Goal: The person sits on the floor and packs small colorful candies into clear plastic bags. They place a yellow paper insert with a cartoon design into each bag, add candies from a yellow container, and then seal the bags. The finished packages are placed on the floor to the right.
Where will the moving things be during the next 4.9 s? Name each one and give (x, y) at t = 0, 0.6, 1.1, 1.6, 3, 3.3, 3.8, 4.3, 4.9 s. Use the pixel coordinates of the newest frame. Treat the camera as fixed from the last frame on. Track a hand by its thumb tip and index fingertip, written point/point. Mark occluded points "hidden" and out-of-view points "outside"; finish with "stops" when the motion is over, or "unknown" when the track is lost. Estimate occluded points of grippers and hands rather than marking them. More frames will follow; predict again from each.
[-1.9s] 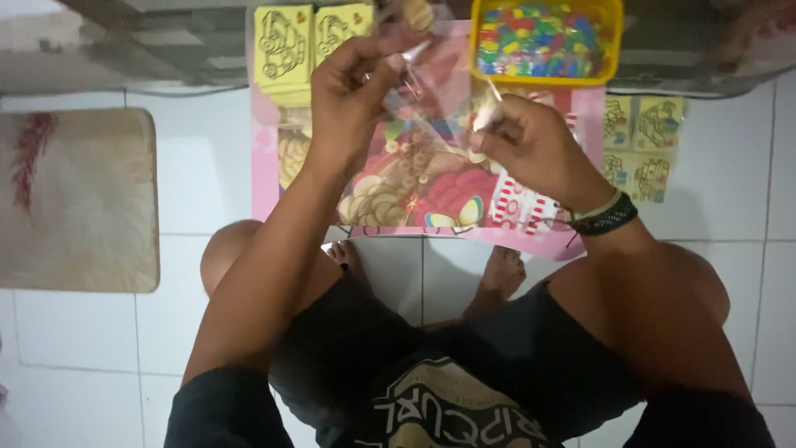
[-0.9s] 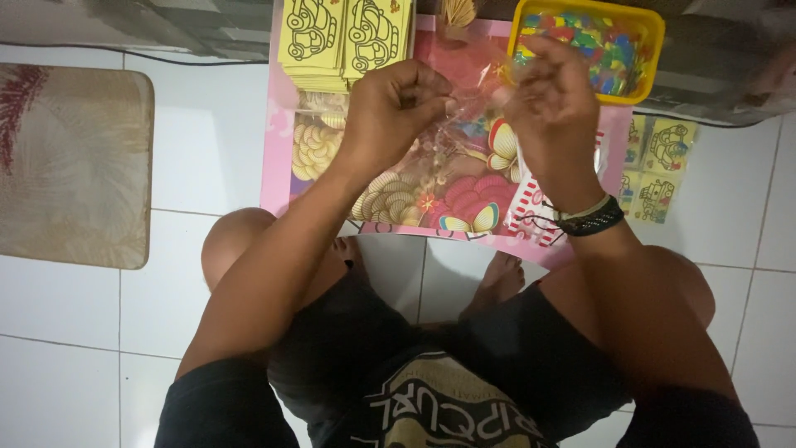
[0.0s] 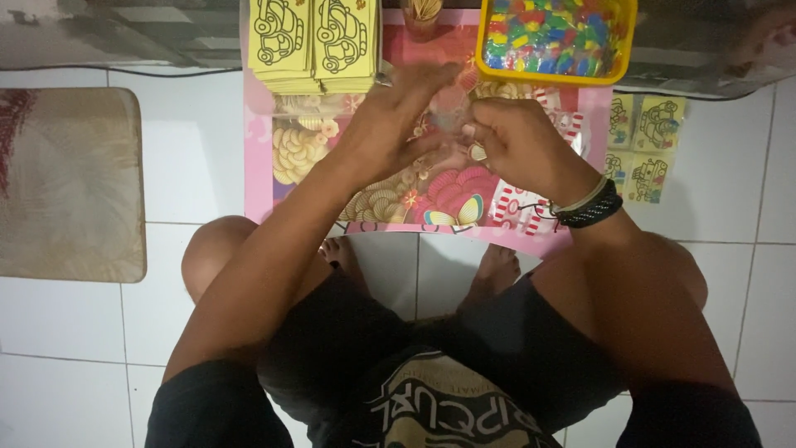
clear plastic bag: (453, 127) (453, 132) (466, 143) (461, 146) (409, 169) (380, 140) (399, 131) (439, 146) (430, 159)
yellow card with car drawing: (280, 32) (280, 32) (280, 32) (280, 32) (265, 24) outside (456, 26) (556, 56) (502, 116)
left hand: (456, 138)/(455, 71) (460, 141)/(468, 68) (456, 145)/(482, 116) (458, 143)/(457, 141) (390, 142)/(398, 163) (369, 139)/(357, 125) (364, 122)/(374, 128) (428, 136)/(435, 136) (429, 146)/(433, 148)
right hand: (469, 126)/(491, 140) (477, 105)/(463, 104) (487, 93)/(482, 100) (508, 100)/(491, 90) (312, 67)/(306, 46) (325, 4)/(320, 22) (513, 36)/outside (588, 68)/(626, 46) (527, 90)/(555, 107)

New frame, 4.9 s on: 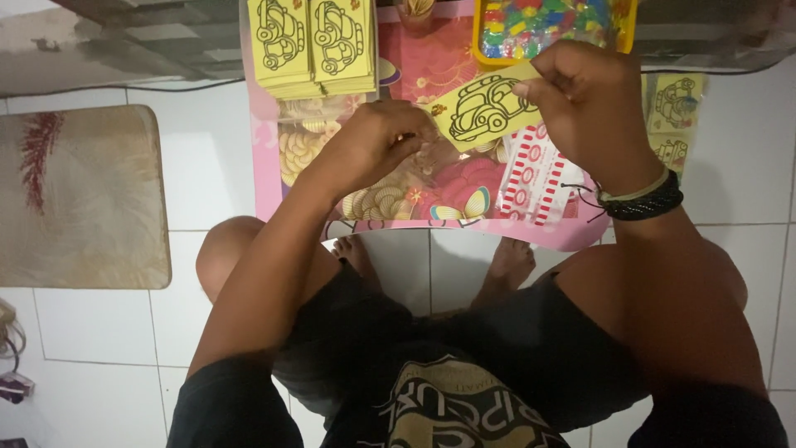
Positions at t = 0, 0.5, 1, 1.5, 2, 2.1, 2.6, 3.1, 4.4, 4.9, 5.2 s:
clear plastic bag: (425, 156) (421, 147) (426, 143) (434, 157) (442, 152) (445, 144) (436, 151) (432, 176) (414, 140) (414, 140) (416, 129)
yellow card with car drawing: (488, 107) (481, 102) (496, 90) (481, 123) (454, 140) (458, 127) (433, 161) (429, 185) (405, 149) (405, 154) (407, 139)
left hand: (424, 142)/(427, 144) (415, 134)/(423, 122) (419, 132)/(411, 132) (432, 142)/(428, 141) (446, 137)/(441, 142) (441, 129)/(437, 128) (439, 119)/(435, 119) (435, 131)/(439, 122) (391, 115)/(399, 115) (391, 118)/(396, 119) (392, 110)/(398, 111)
right hand: (518, 79)/(547, 94) (527, 72)/(550, 87) (541, 65)/(569, 81) (506, 95)/(528, 104) (472, 114)/(476, 109) (485, 99)/(491, 89) (454, 130)/(453, 125) (449, 136)/(445, 139) (565, 8)/(570, 17) (558, 7)/(561, 14) (580, 47)/(568, 19)

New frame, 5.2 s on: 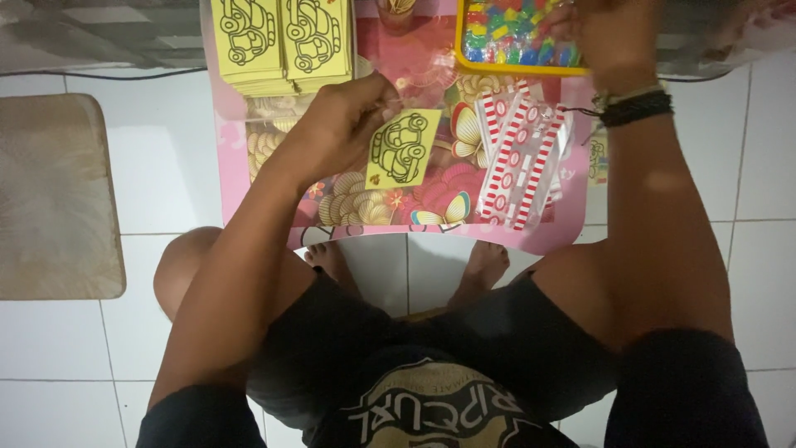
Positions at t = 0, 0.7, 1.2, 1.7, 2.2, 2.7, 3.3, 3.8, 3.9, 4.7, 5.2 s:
clear plastic bag: (407, 134) (423, 142) (420, 141) (417, 143) (417, 143) (411, 143) (413, 143) (408, 148) stops
yellow card with car drawing: (403, 148) (421, 151) (417, 150) (412, 152) (414, 152) (407, 152) (408, 150) (402, 155) stops
small strip of colorful candies: (557, 20) (456, 85) (445, 115) (432, 123) (432, 132) (427, 140) (428, 148) (404, 168) (404, 170) (408, 181) (404, 181)
left hand: (382, 114)/(389, 116) (414, 118)/(416, 123) (411, 120)/(417, 122) (409, 120)/(415, 124) (408, 122)/(418, 119) (411, 116)/(413, 116) (407, 114)/(413, 110) (415, 107)/(419, 113) (419, 107)/(424, 112) (416, 103)/(422, 105) (413, 105)/(422, 104)
right hand: (567, 53)/(554, 23) (464, 75)/(469, 72) (450, 110)/(454, 98) (453, 107)/(442, 104) (450, 115)/(448, 120) (445, 128)/(452, 133) (449, 127)/(455, 132) (424, 164)/(426, 156) (421, 164)/(423, 157) (430, 161)/(415, 143) (422, 181)/(411, 155)

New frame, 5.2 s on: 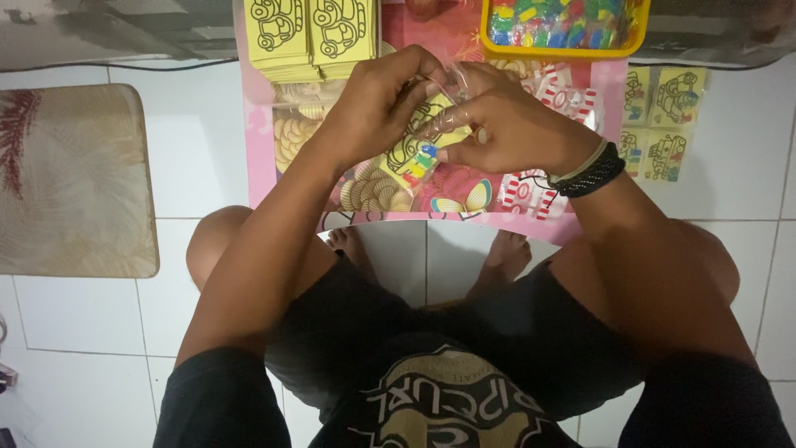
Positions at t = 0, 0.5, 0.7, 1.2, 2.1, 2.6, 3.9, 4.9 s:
clear plastic bag: (428, 131) (431, 118) (441, 118) (418, 131) (392, 112) (397, 98) (442, 142) (440, 140)
yellow card with car drawing: (423, 141) (426, 128) (439, 127) (412, 145) (386, 128) (392, 114) (438, 149) (437, 147)
small strip of colorful candies: (420, 163) (445, 147) (465, 143) (432, 163) (403, 146) (412, 129) (450, 164) (456, 155)
left hand: (431, 85)/(439, 83) (421, 77)/(427, 76) (430, 93)/(439, 71) (392, 104)/(403, 109) (388, 83)/(374, 95) (387, 73)/(380, 77) (439, 120)/(439, 124) (449, 113)/(443, 119)
right hand: (438, 163)/(428, 137) (456, 98)/(468, 98) (463, 85)/(477, 86) (484, 31)/(474, 27) outside outside (484, 118)/(485, 122) (460, 122)/(450, 121)

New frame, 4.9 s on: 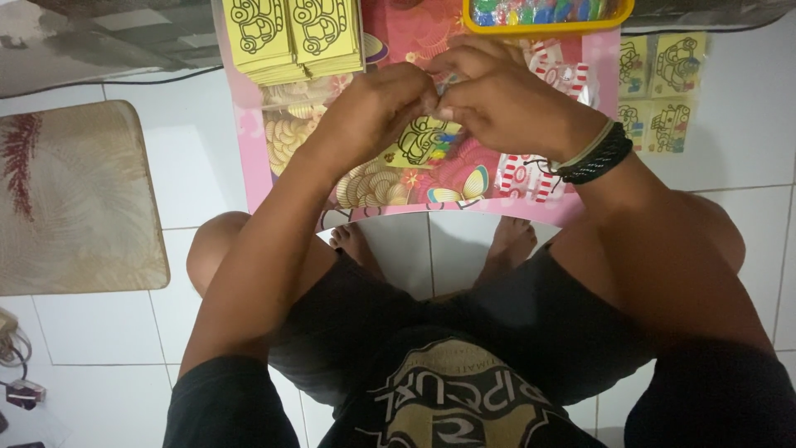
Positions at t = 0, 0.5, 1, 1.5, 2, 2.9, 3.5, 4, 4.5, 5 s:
clear plastic bag: (427, 132) (427, 134) (423, 83) (412, 44) (416, 48) (409, 53) (407, 45) (418, 33) (420, 35) (410, 88)
yellow card with car drawing: (424, 139) (423, 142) (423, 90) (411, 45) (415, 51) (408, 54) (406, 48) (417, 35) (420, 37) (410, 95)
small strip of colorful candies: (444, 146) (448, 150) (453, 104) (450, 46) (449, 50) (442, 58) (444, 54) (451, 48) (451, 54) (436, 116)
left hand: (433, 104)/(427, 110) (437, 103)/(428, 103) (405, 52)/(400, 62) (367, 21)/(367, 27) (372, 27)/(372, 28) (365, 24)/(358, 12) (381, 25)/outside (397, 45)/outside (397, 51)/outside (403, 51)/(405, 33)
right hand: (447, 112)/(437, 112) (448, 123)/(448, 118) (465, 49)/(482, 13) (446, 77)/(457, 27) (454, 85)/(453, 29) (441, 89)/(448, 37) (448, 85)/(445, 53) (451, 85)/(453, 42) (449, 87)/(449, 45) (444, 60)/(453, 76)

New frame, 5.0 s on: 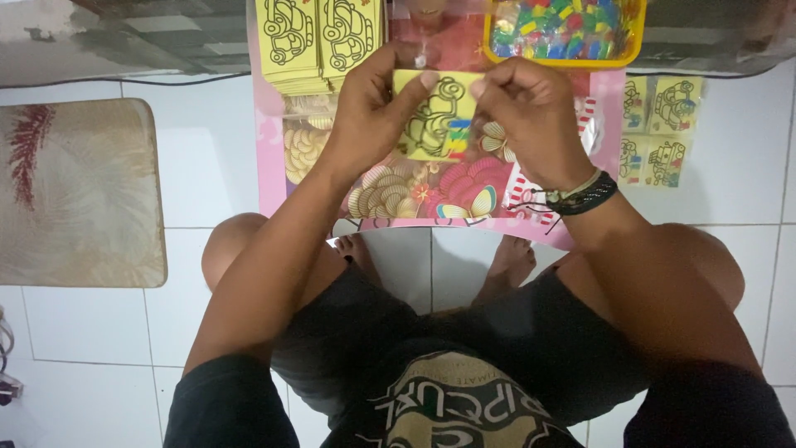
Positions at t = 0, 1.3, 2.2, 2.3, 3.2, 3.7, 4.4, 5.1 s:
clear plastic bag: (435, 109) (435, 110) (441, 108) (442, 108) (466, 87) (767, 94) (716, 125) (645, 113)
yellow card with car drawing: (435, 116) (435, 111) (441, 108) (442, 109) (466, 87) (767, 94) (716, 125) (645, 113)
small strip of colorful candies: (458, 137) (459, 135) (464, 122) (467, 125) (502, 110) (631, 129) (732, 143) hidden
left hand: (433, 76)/(435, 60) (425, 81)/(423, 45) (430, 87)/(422, 90) (430, 88)/(420, 91) (438, 63)/(432, 47) (448, 133)/(458, 99) (568, 141)/(596, 127) (592, 144)/(598, 135)
right hand: (470, 87)/(477, 102) (474, 85)/(470, 60) (476, 82)/(485, 91) (478, 81)/(487, 90) (495, 82)/(511, 94) (735, 80)/(747, 82) (737, 129)/(746, 139) (663, 109)/(672, 123)

